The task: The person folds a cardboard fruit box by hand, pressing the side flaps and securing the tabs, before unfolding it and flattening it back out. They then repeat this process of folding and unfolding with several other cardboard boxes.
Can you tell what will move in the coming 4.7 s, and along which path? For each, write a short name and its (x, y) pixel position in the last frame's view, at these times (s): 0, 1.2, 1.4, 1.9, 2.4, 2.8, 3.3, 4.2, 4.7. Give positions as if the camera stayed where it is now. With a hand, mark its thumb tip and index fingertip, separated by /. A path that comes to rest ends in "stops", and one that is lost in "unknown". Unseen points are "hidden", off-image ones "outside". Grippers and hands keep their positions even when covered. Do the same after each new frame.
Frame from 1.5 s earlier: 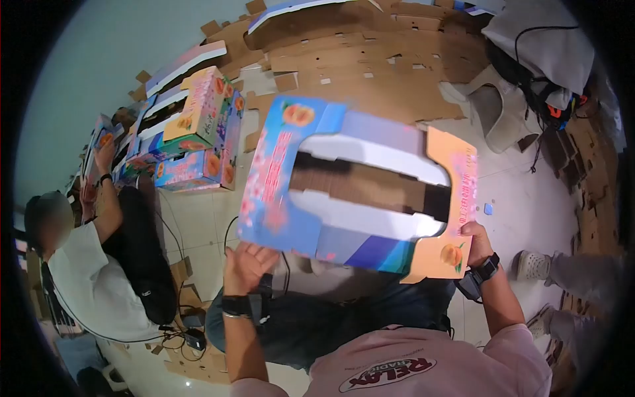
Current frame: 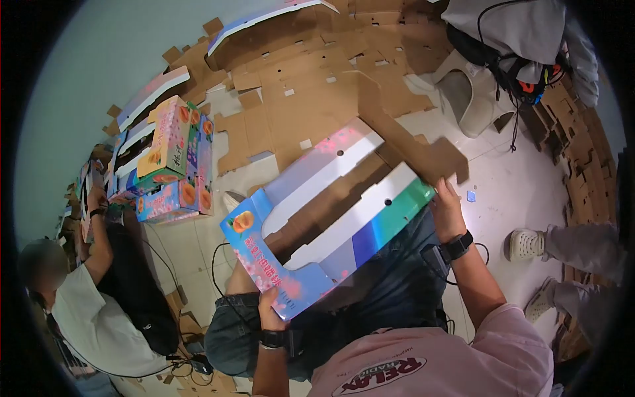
colorful cardboard peach box: (325, 208) (349, 190) (348, 188) (351, 188) (352, 188) (344, 197) (333, 190) (375, 168) (352, 165)
left hand: (272, 289)/(278, 276) (394, 233)/(386, 213) (398, 239)/(385, 218) (399, 234)/(390, 228) (406, 247)/(404, 240) (304, 250)/(287, 221) (298, 278)/(292, 245) unknown
right hand: (440, 181)/(431, 172) (380, 272)/(384, 238) (380, 276)/(383, 241) (381, 279)/(388, 233) (382, 288)/(376, 247) (386, 280)/(380, 237) (406, 266)/(393, 227) (365, 248)/(389, 237) (369, 280)/(389, 228)

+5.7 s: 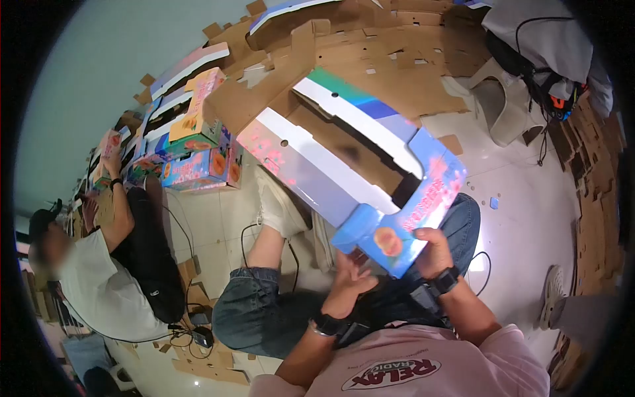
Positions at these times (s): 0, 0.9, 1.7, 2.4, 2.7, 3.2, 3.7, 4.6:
colorful cardboard peach box: (347, 164) (387, 203) (395, 198) (366, 198) (375, 183) (389, 200) (387, 211) (387, 169)
left hand: (372, 275)/(338, 239) (306, 233)/(292, 220) (306, 230)/(291, 220) (290, 231)/(288, 226) (281, 232)/(279, 226) (294, 242)/(301, 236) (289, 259)/(292, 246) (254, 221)/(252, 203)
right hand: (418, 232)/(408, 216) (439, 273)/(480, 215) (493, 256)/(479, 246) (419, 152)/(420, 140) (426, 128)/(433, 127) (430, 287)/(430, 265) (474, 306)/(489, 281) (522, 201)/(513, 195)

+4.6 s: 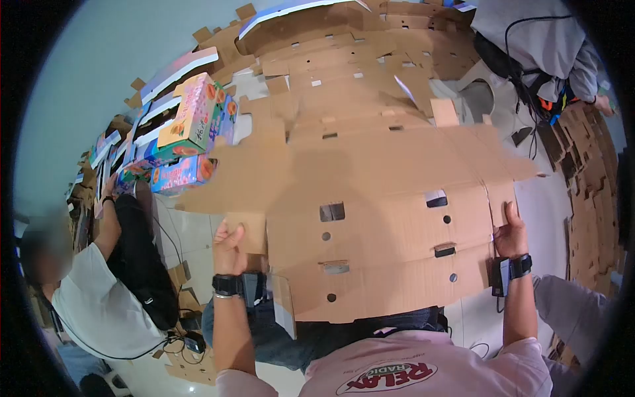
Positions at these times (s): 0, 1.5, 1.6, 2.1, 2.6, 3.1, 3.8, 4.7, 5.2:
colorful cardboard peach box: (372, 174) (345, 91) (345, 86) (347, 107) (345, 103) (341, 102) (342, 100) (338, 95) (338, 95)
left hand: (241, 227)/(239, 209) (301, 144)/(289, 146) (288, 139)/(284, 146) (286, 175)/(286, 177) (294, 183)/(295, 186) (300, 179)/(291, 159) (296, 188)/(292, 166) (285, 163)/(276, 144) (203, 119)/(181, 109)
right hand: (510, 203)/(501, 197) (426, 112)/(423, 112) (430, 99)/(426, 97) (439, 151)/(438, 150) (434, 144)/(436, 143) (407, 172)/(411, 139) (405, 170)/(407, 134) (344, 177)/(355, 147) (342, 173)/(354, 148)

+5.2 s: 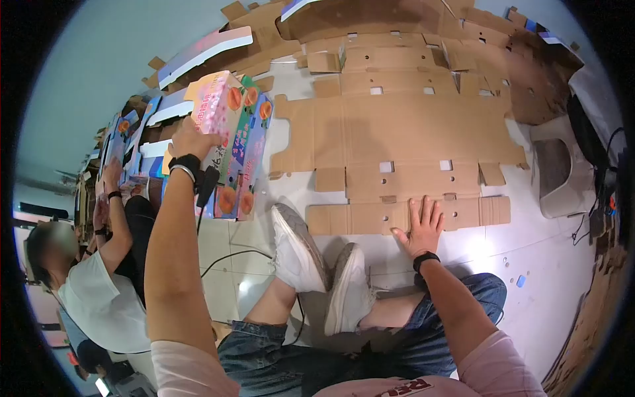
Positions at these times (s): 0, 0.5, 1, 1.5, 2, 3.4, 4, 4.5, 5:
colorful cardboard peach box: (198, 124) (322, 99) (376, 87) (346, 85) (427, 84) (466, 133) stops
left hand: (222, 140)/(193, 121) (336, 194)/(338, 150) (373, 146)/(383, 112) (341, 140)/(347, 110) (414, 130)/(422, 95) (349, 220)/(330, 180) (333, 228)/(339, 188) (334, 226)/(341, 188) (372, 263)/(364, 218)

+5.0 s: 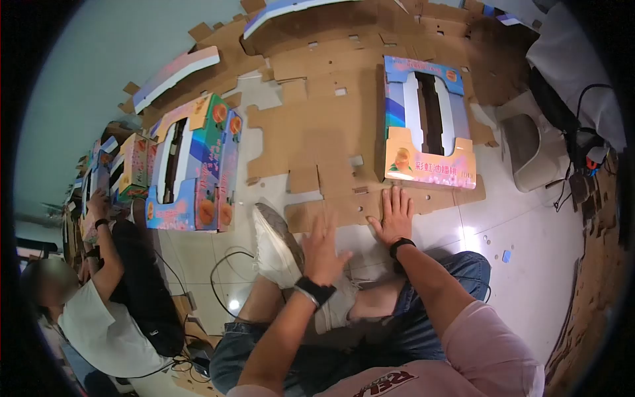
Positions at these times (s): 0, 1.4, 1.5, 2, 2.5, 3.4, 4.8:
colorful cardboard peach box: (429, 119) (403, 164) (406, 183) (395, 253) (389, 258) (385, 264) (384, 264)
left hand: (349, 254)/(335, 211) (360, 305)/(365, 282) (359, 309)/(364, 283) (339, 316)/(340, 301) (322, 318)/(335, 301) (312, 323)/(323, 304) (439, 313)/(430, 304)
right hand: (370, 218)/(387, 190) (411, 229)/(402, 215) (413, 241)/(406, 228) (452, 310)/(474, 278) (445, 302)/(426, 294) (430, 323)/(420, 297) (423, 346)/(430, 302)

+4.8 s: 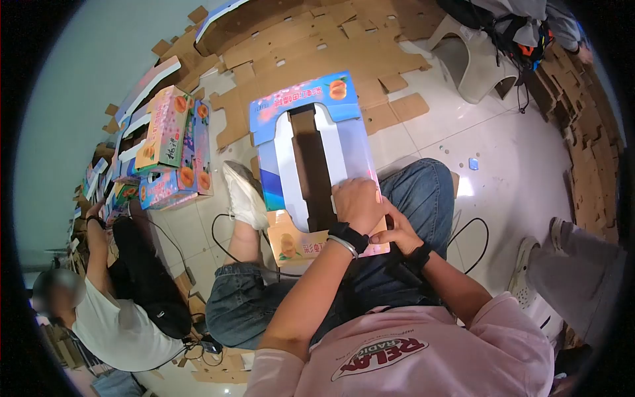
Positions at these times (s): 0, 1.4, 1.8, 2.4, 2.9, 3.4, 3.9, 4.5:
colorful cardboard peach box: (316, 167) (315, 174) (287, 164) (283, 157) (283, 155) (291, 182) (294, 160) (303, 197)
left hand: (383, 204)/(370, 196) (284, 246)/(290, 231) (304, 259)/(278, 227) (330, 264)/(274, 235) (329, 266)/(277, 233) (291, 256)/(280, 230) (321, 256)/(286, 224) (191, 265)/(213, 238)
right hand: (374, 240)/(371, 196) (375, 236)/(366, 204) (372, 196)/(376, 154) (289, 239)/(295, 221) (294, 242)/(295, 232) (381, 212)/(391, 182) (353, 217)/(344, 212) (424, 210)/(405, 192)

